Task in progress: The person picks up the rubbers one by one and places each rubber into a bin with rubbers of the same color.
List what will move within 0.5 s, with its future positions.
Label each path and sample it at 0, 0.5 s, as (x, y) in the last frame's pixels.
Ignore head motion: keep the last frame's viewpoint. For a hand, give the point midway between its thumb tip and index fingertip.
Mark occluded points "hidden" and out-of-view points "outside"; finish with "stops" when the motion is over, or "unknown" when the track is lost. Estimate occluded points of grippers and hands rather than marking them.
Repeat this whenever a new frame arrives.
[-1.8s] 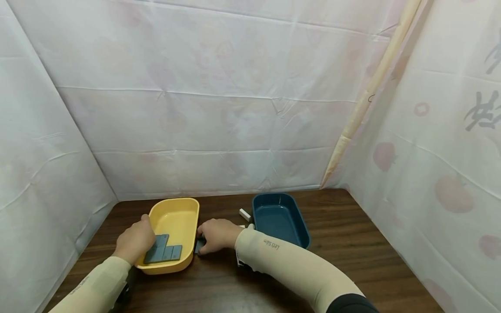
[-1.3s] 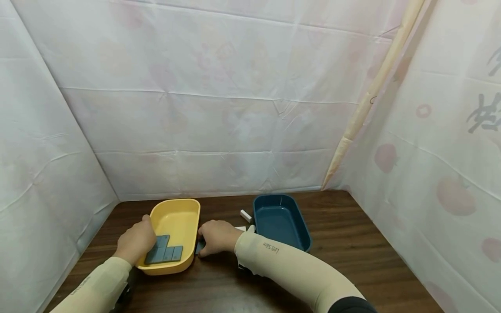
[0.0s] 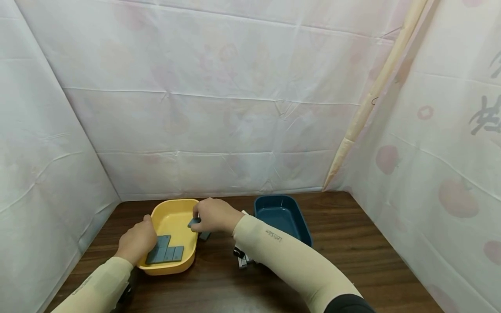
gray rubber: (193, 223) (175, 230)
right hand: (191, 228) (175, 237)

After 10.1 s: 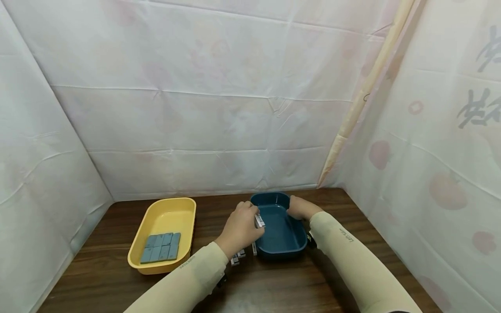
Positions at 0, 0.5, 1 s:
white rubber with printed sleeve: (259, 221) (280, 232) (288, 242)
left hand: (259, 223) (281, 238) (289, 245)

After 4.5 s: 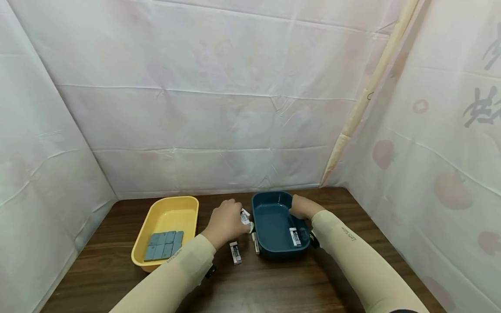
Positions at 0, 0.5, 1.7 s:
white rubber with printed sleeve: (246, 219) (279, 228) (289, 238)
left hand: (244, 225) (279, 234) (288, 242)

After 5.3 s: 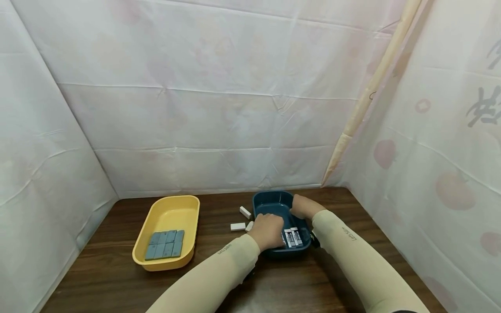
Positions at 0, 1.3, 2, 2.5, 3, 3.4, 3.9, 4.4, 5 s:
white rubber with printed sleeve: (257, 245) (257, 245) (256, 245) (249, 244) (249, 243) (251, 216) (275, 231) hidden hidden
left hand: (280, 244) (255, 233) (255, 249) (249, 250) (249, 248) (252, 218) (272, 237) (275, 240) (279, 242)

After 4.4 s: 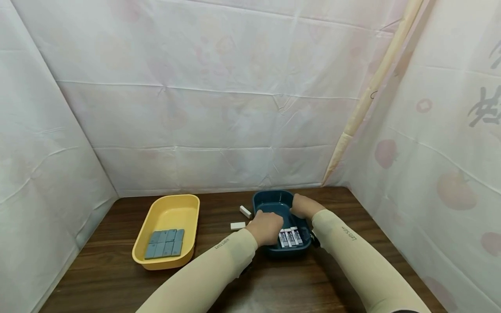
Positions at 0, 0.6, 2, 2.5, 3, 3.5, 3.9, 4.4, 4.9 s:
plain white rubber: (238, 226) (238, 226) hidden (242, 217) (263, 206) (277, 216) (280, 222) (283, 221) (287, 219)
left hand: (275, 239) (279, 242) (242, 225) (239, 222) (262, 210) (277, 220) (278, 225) (278, 231) (283, 235)

